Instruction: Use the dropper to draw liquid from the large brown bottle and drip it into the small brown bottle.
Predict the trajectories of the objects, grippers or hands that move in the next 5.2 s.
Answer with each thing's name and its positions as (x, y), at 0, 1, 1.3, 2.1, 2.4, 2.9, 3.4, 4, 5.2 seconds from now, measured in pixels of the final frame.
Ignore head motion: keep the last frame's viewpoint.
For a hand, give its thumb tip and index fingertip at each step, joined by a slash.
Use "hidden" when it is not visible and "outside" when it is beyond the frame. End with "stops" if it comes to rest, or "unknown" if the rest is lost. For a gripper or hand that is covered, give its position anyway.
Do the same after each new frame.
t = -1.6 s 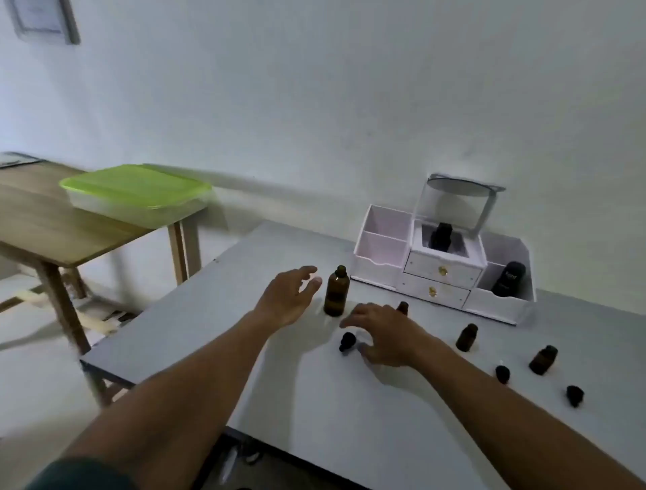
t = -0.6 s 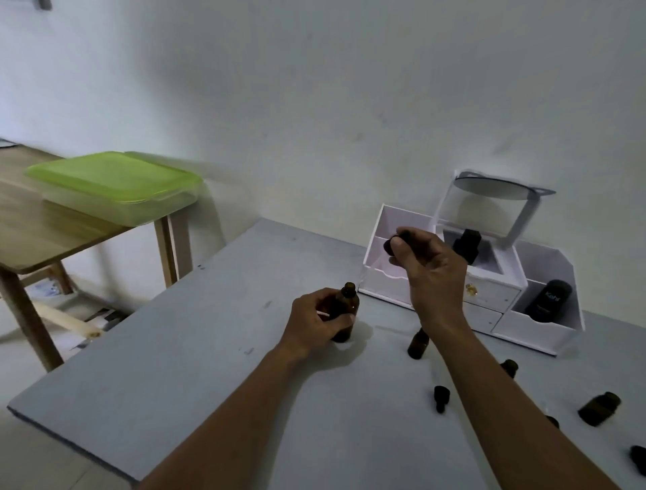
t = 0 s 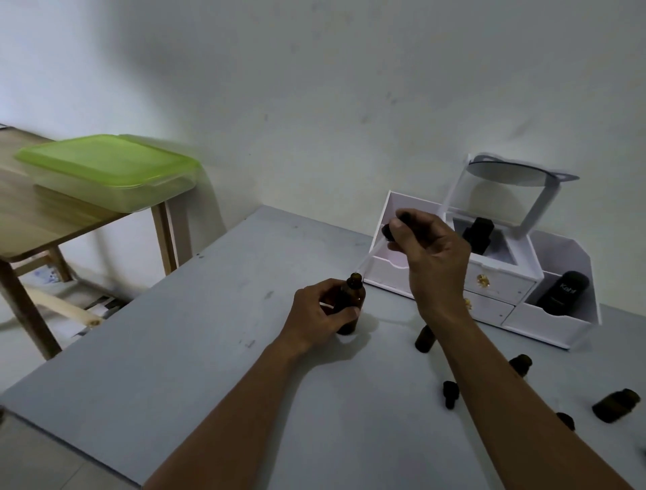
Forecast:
large glass dropper with black cap: (390, 232) (354, 281) (354, 281) (369, 249) (417, 212) (488, 273) (498, 301) (481, 300) (474, 299)
left hand: (356, 309)/(353, 288) (356, 306)/(354, 288) (356, 305)/(353, 288) (357, 308)/(353, 287) (343, 314)/(329, 275) (402, 365)/(401, 349) (443, 342)/(426, 308) (438, 341)/(431, 321) (438, 339)/(431, 319)
right hand: (396, 226)/(396, 215) (355, 265)/(358, 257) (356, 266)/(358, 263) (374, 236)/(374, 235) (426, 199)/(426, 194) (502, 262)/(503, 254) (513, 293)/(519, 286) (493, 291)/(499, 283) (485, 288)/(487, 285)

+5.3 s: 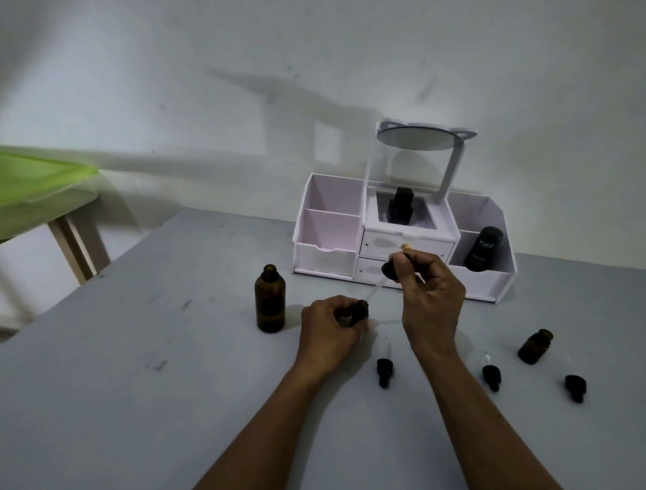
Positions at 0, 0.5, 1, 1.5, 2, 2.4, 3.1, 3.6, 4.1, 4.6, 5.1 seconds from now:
large glass dropper with black cap: (390, 270) (410, 245) (315, 205) (291, 225) (266, 271) (267, 272) (307, 209) (404, 235) (406, 256) (394, 262) (398, 263)
left hand: (369, 317)/(361, 298) (369, 328)/(349, 294) (253, 330)/(233, 308) (284, 311)/(265, 278) (282, 306)/(266, 281) (282, 305)/(265, 280) (281, 317)/(262, 283) (311, 345)/(296, 324) (376, 317)/(349, 286) (370, 318)/(357, 296) (371, 318)/(357, 296)
right hand: (399, 257)/(400, 253) (427, 229)/(430, 223) (326, 195)/(328, 183) (298, 216)/(299, 206) (266, 256)/(267, 249) (272, 256)/(268, 256) (315, 196)/(317, 191) (417, 219)/(419, 213) (416, 242)/(418, 234) (402, 250)/(404, 243) (406, 250)/(408, 244)

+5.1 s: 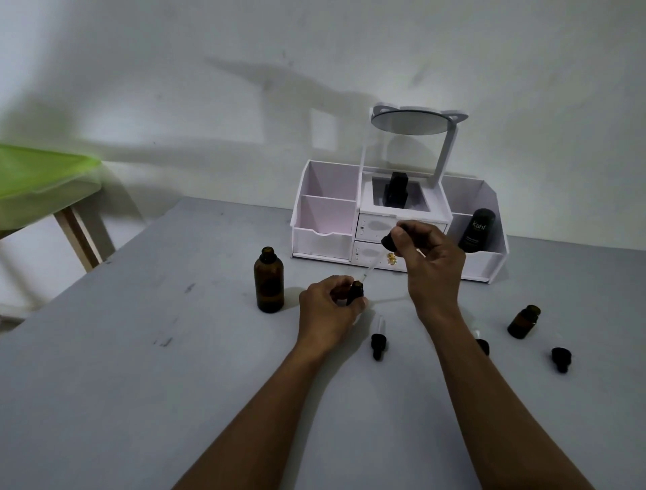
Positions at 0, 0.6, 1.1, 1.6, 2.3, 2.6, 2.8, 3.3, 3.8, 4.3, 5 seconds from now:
large glass dropper with black cap: (390, 242) (380, 249) (379, 250) (381, 246) (308, 186) (293, 190) (289, 193) (271, 193) (281, 195) (265, 248) (264, 249)
left hand: (366, 297)/(352, 277) (365, 298)/(351, 277) (366, 299)/(351, 277) (366, 298)/(352, 277) (265, 323)/(251, 296) (274, 300)/(245, 267) (282, 294)/(260, 267) (275, 291)/(259, 266) stops
right hand: (397, 230)/(399, 225) (387, 236)/(385, 236) (387, 237)/(387, 235) (388, 234)/(388, 227) (318, 173)/(318, 162) (302, 175)/(300, 165) (297, 181)/(296, 171) (272, 179)/(275, 173) (284, 180)/(286, 175) (265, 234)/(265, 229) (265, 235)/(263, 231)

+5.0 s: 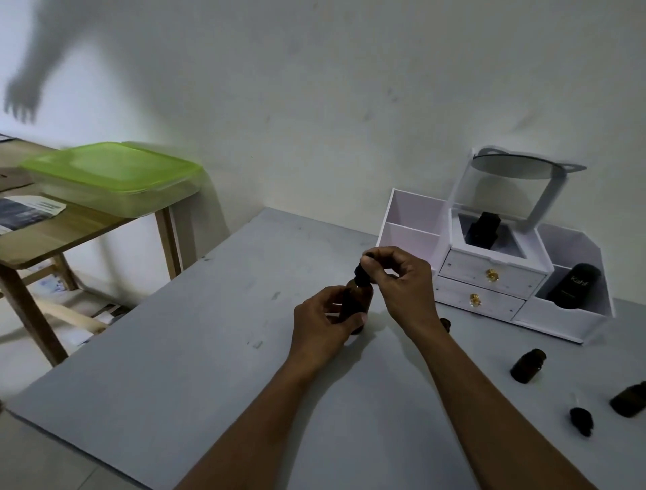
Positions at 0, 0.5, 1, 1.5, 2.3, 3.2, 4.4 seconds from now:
large glass dropper with black cap: (362, 273) (414, 211) (532, 228) (510, 274) (480, 291) (481, 291) (495, 234)
left hand: (366, 313)/(349, 286) (364, 320)/(349, 289) (398, 361)/(384, 341) (460, 339)/(437, 309) (449, 340)/(439, 316) (450, 339)/(440, 317) (436, 357)/(421, 322)
right hand: (365, 259)/(364, 256) (424, 199)/(425, 193) (548, 214)/(558, 205) (520, 262)/(524, 254) (489, 279)/(487, 276) (488, 276)/(490, 277) (506, 221)/(514, 213)

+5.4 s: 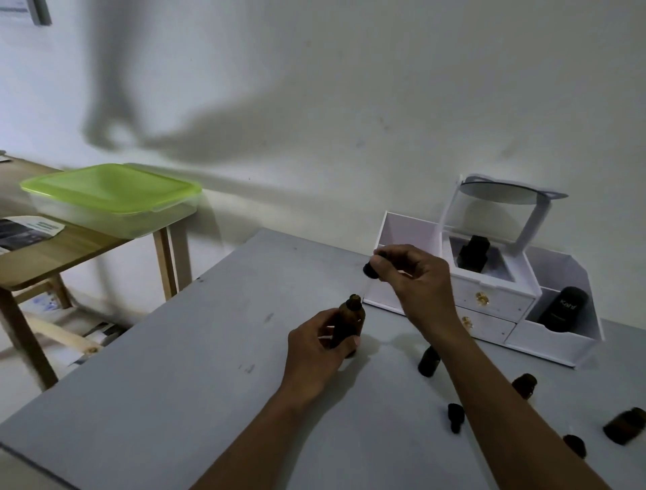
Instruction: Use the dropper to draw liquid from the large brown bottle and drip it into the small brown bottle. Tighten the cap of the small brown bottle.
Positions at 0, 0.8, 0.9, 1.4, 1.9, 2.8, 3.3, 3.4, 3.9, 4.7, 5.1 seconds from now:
large glass dropper with black cap: (371, 270) (355, 299) stops
small black dropper cap: (455, 414) (455, 414) (455, 414) (460, 423) (485, 327) (438, 346) stops
left hand: (358, 337)/(343, 308) (351, 343)/(330, 312) (345, 346)/(328, 329) (408, 383)/(400, 355) (448, 368)/(423, 331) (441, 365)/(437, 348) stops
right hand: (375, 259)/(374, 254) (391, 301)/(394, 287) (420, 324)/(419, 311) (458, 422)/(433, 408) (481, 331)/(485, 315) (436, 345)/(434, 331) (434, 355)/(438, 326) (433, 354)/(437, 334) (428, 353)/(440, 338) (432, 353)/(441, 326) (437, 353)/(439, 327)

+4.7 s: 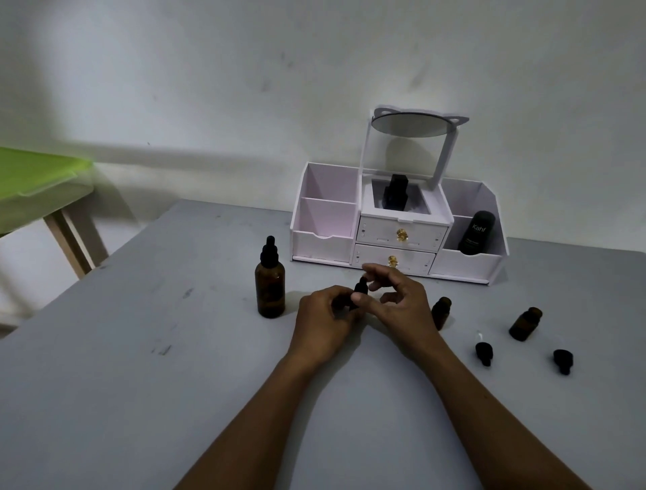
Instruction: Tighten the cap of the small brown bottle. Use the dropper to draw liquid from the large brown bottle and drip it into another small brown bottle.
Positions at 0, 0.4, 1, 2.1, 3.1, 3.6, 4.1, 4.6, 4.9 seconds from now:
large glass dropper with black cap: (270, 256) (270, 256) (270, 256) (271, 255) (269, 240) (328, 132) (505, 168) (510, 247) (498, 253)
left hand: (363, 303)/(359, 288) (364, 305)/(359, 289) (364, 304)/(358, 290) (281, 295)/(254, 265) (279, 292)/(261, 268) (277, 308)/(243, 271) (405, 360)/(393, 339) (466, 319)/(436, 288) (458, 319)/(447, 298)
right hand: (356, 296)/(363, 268) (362, 295)/(360, 269) (355, 298)/(358, 275) (263, 248)/(266, 235) (265, 225)/(264, 226) (332, 106)/(326, 103) (521, 149)/(521, 139) (518, 231)/(519, 225) (506, 240)/(505, 232)

